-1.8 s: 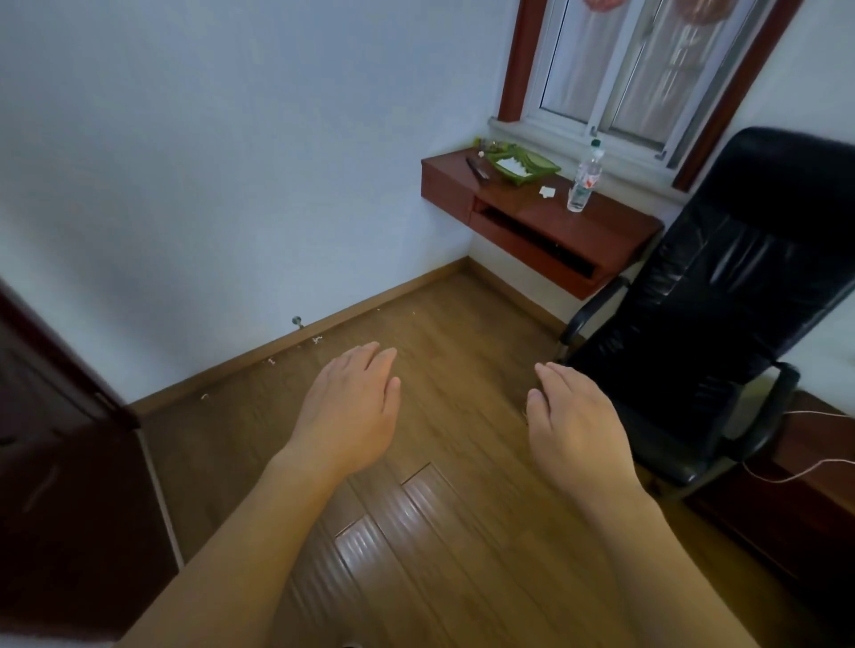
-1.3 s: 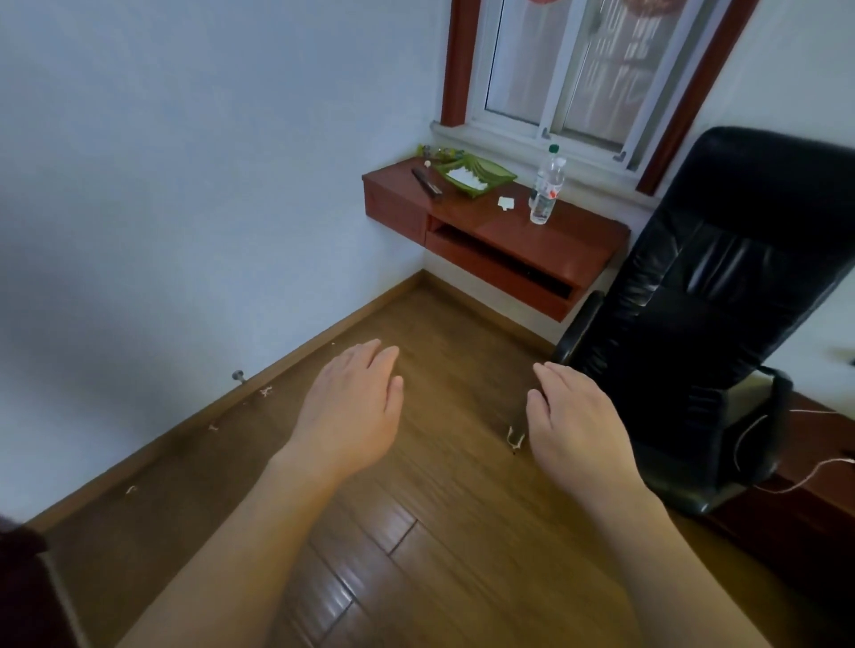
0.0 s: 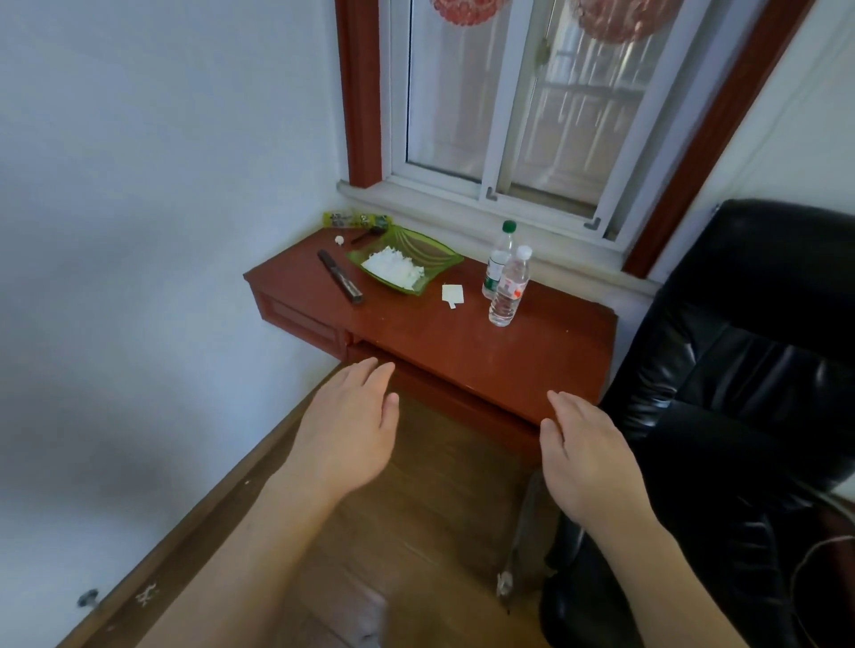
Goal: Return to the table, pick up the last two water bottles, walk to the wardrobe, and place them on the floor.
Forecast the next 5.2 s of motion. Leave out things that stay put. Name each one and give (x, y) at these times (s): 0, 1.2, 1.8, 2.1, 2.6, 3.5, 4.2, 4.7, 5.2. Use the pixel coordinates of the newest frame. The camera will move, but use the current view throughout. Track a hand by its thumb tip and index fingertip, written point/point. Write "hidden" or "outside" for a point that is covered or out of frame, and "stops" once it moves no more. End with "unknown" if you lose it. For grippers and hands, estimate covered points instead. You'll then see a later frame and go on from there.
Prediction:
green-capped water bottle: (500, 261) (500, 261) (500, 258) (496, 258) (489, 235) (505, 271) (588, 521) outside hidden
white-capped red-label water bottle: (509, 289) (509, 289) (510, 287) (509, 288) (516, 271) (555, 320) outside outside hidden
left hand: (394, 388)/(392, 352) (479, 227)/(485, 205) (509, 239)/(519, 227) (508, 239)/(511, 232) (493, 215)/(499, 199) (512, 247)/(527, 232) (619, 502)/(664, 493) outside unknown
right hand: (545, 413)/(553, 387) (517, 241)/(536, 234) (516, 255)/(521, 255) (517, 258)/(519, 255) (520, 242)/(526, 229) (558, 283)/(575, 263) outside unknown

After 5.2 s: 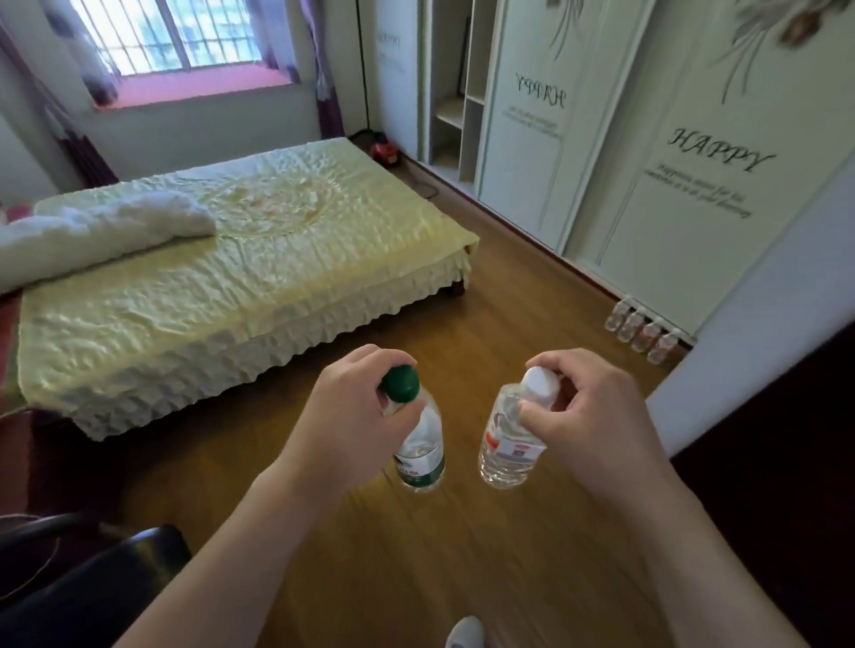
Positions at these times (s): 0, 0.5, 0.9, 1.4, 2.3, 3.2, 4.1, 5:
green-capped water bottle: (415, 434) (507, 286) (523, 217) (562, 172) (599, 124) (623, 167) (592, 275) (589, 286)
white-capped red-label water bottle: (514, 432) (573, 304) (577, 241) (606, 191) (628, 143) (639, 181) (599, 285) (601, 298)
left hand: (420, 401)/(418, 367) (518, 255)/(518, 233) (532, 193)/(536, 177) (572, 152)/(576, 140) (608, 112)/(614, 100) (628, 157)/(635, 150) (594, 268)/(597, 266) (593, 278)/(598, 274)
right hand: (522, 403)/(523, 372) (583, 273)/(589, 252) (587, 214)/(593, 199) (612, 166)/(620, 154) (637, 125)/(643, 115) (640, 169)/(649, 163) (599, 278)/(604, 273) (601, 290)/(610, 287)

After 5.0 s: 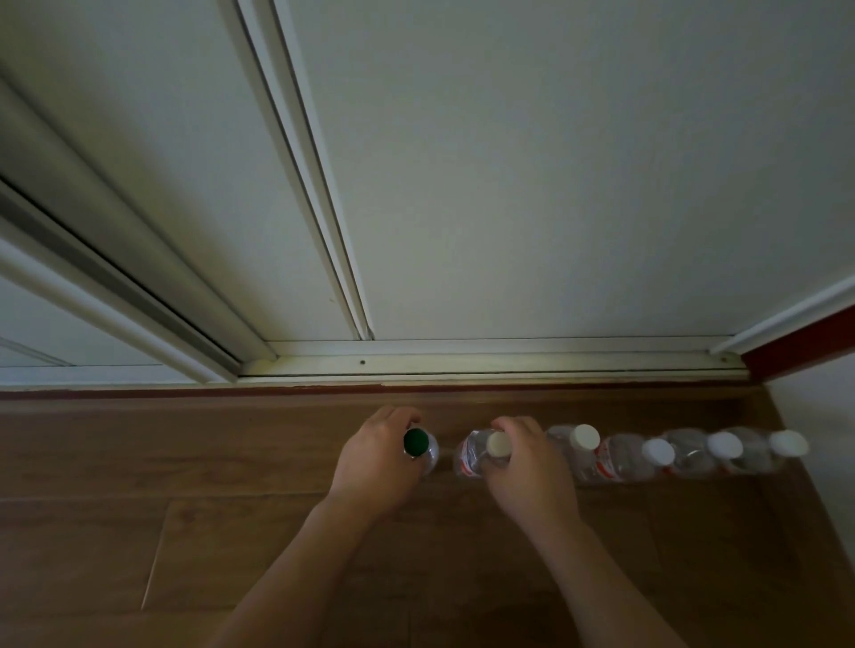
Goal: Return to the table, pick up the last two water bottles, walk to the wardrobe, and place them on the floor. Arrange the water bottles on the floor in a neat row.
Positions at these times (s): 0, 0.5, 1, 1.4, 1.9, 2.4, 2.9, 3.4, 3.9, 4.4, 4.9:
white-capped red-label water bottle: (699, 452) (699, 452) (699, 452) (699, 452) (699, 452) (699, 452) (701, 461) (698, 460) (715, 474) (710, 467) (707, 466)
white-capped red-label water bottle: (763, 450) (763, 450) (763, 450) (763, 450) (763, 450) (763, 450) (759, 465) (759, 467) (775, 482) stops
left hand: (427, 453)/(422, 415) (472, 373)/(457, 323) (700, 323)/(657, 250) outside/(850, 282) (831, 417)/(803, 361) (773, 445)/(771, 411) (733, 460)/(740, 429) (734, 456)/(740, 435) (757, 470)/(764, 449) stops
right hand: (483, 464)/(492, 420) (527, 376)/(540, 337) (785, 312)/(783, 240) outside outside (848, 438)/(837, 397) (772, 454)/(766, 421) (771, 456)/(767, 430) (785, 471)/(778, 444) stops

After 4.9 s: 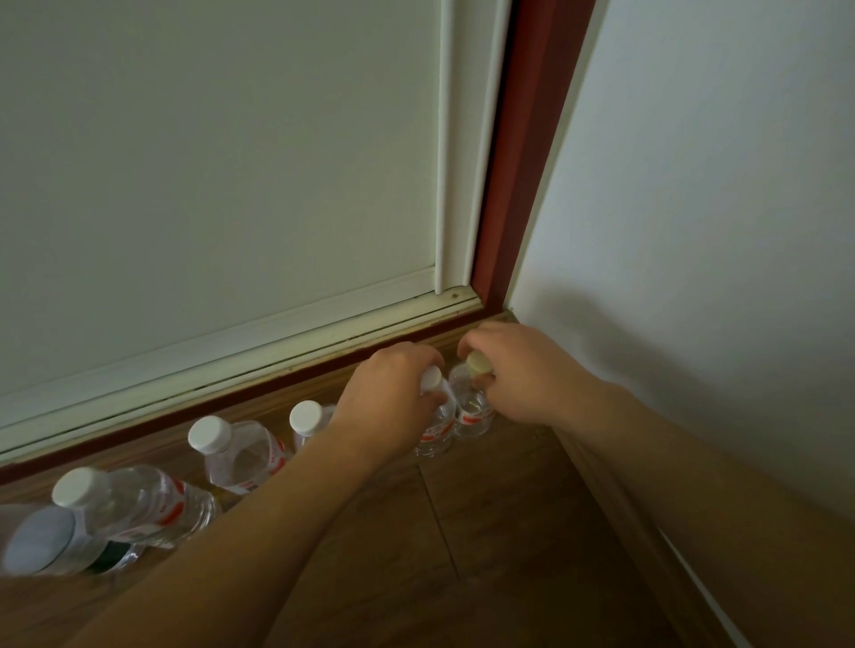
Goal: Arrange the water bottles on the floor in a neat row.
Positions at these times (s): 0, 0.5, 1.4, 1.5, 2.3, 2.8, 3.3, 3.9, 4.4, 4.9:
white-capped red-label water bottle: (239, 453) (239, 453) (239, 453) (239, 453) (239, 453) (244, 470) (252, 472) (284, 470) (302, 467) (299, 468)
white-capped red-label water bottle: (313, 425) (313, 425) (313, 425) (313, 425) (313, 425) (305, 451) (314, 451) (346, 444) (355, 453) (357, 447)
white-capped red-label water bottle: (434, 412) (433, 413) (434, 410) (431, 432) stops
left hand: (443, 389)/(443, 365) (445, 392)/(444, 365) (446, 396)/(441, 350) (444, 397)/(438, 348) (267, 427)/(259, 369) (233, 439)/(238, 398) (243, 445)/(252, 409) (272, 445)/(289, 406) (283, 447)/(312, 409) (303, 436)/(304, 398)
right hand: (475, 380)/(457, 353) (476, 379)/(457, 355) (479, 379)/(457, 346) (479, 377)/(455, 339) (290, 424)/(253, 386) (293, 437)/(268, 412) (304, 436)/(282, 413) (350, 419)/(318, 413) (373, 427)/(335, 428) (347, 427)/(329, 400)

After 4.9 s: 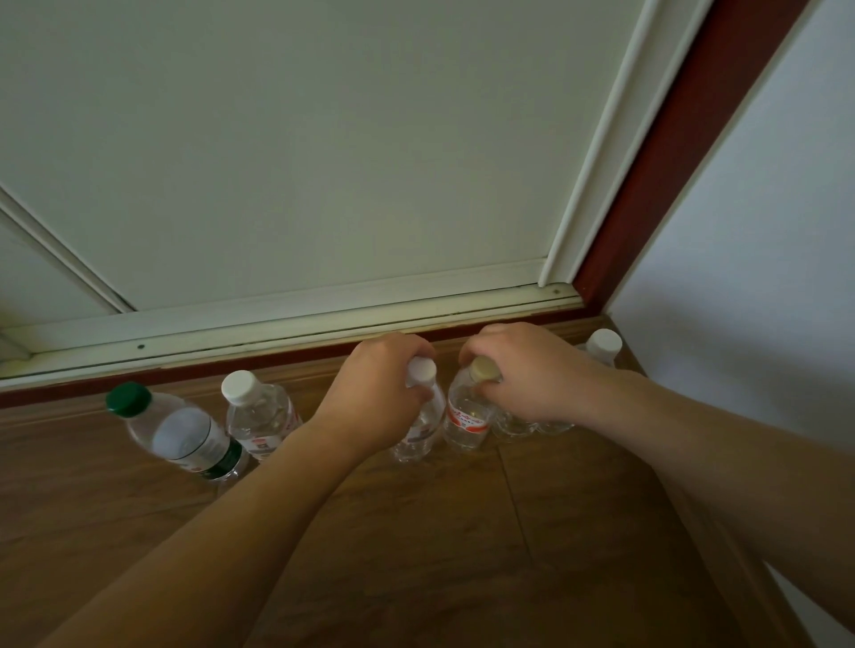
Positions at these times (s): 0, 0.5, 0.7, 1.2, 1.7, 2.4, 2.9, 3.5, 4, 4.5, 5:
left hand: (429, 383)/(435, 348) (436, 389)/(431, 351) (420, 389)/(432, 352) (443, 391)/(443, 366) (442, 391)/(442, 361) (443, 391)/(441, 363) (446, 389)/(443, 359) (447, 392)/(442, 344) (445, 392)/(442, 356) (447, 396)/(440, 351) (437, 395)/(427, 332)
right hand: (468, 383)/(452, 357) (477, 385)/(447, 359) (479, 386)/(452, 355) (486, 379)/(459, 357) (487, 380)/(461, 353) (491, 377)/(464, 354) (491, 377)/(463, 353) (492, 380)/(464, 355) (490, 381)/(462, 352) (490, 382)/(464, 352) (473, 373)/(452, 335)

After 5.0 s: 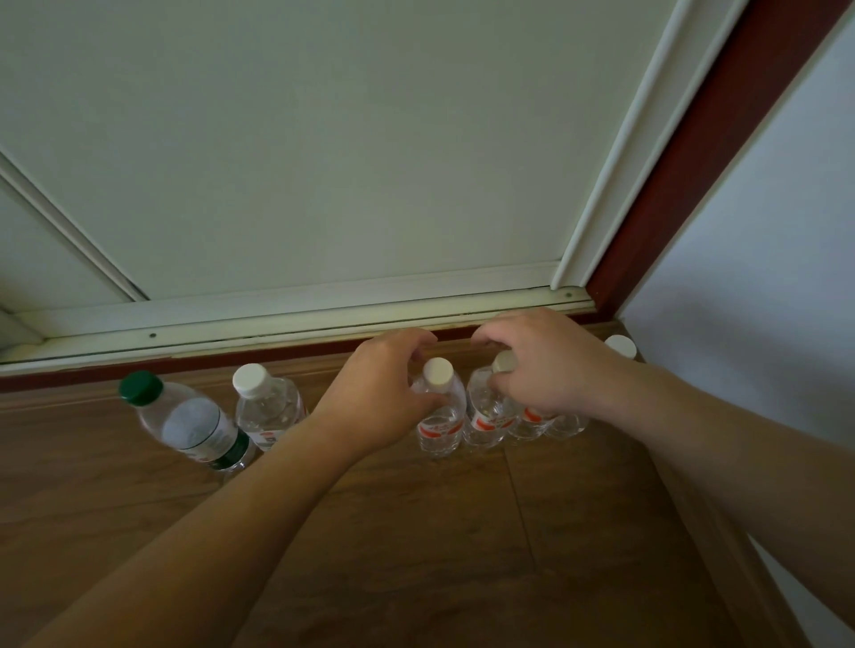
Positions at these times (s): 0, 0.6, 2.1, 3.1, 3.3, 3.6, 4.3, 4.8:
green-capped water bottle: (191, 424) (191, 424) (246, 422) (305, 421) (304, 418) (295, 421) (305, 425) (309, 424)
white-capped red-label water bottle: (269, 406) (269, 406) (340, 415) (372, 416) (375, 412) (371, 415) (379, 417) (382, 416)
left hand: (447, 396)/(439, 332) (243, 364)/(231, 302) (266, 392)/(263, 360) (315, 401)/(319, 357) (314, 396)/(318, 352) (308, 396)/(307, 355) (316, 399)/(315, 358) (323, 399)/(322, 360)
right hand: (485, 375)/(464, 336) (294, 355)/(265, 303) (334, 398)/(320, 379) (381, 392)/(371, 387) (372, 393)/(376, 378) (374, 392)/(371, 383) (392, 388)/(372, 386) (396, 385)/(373, 383)

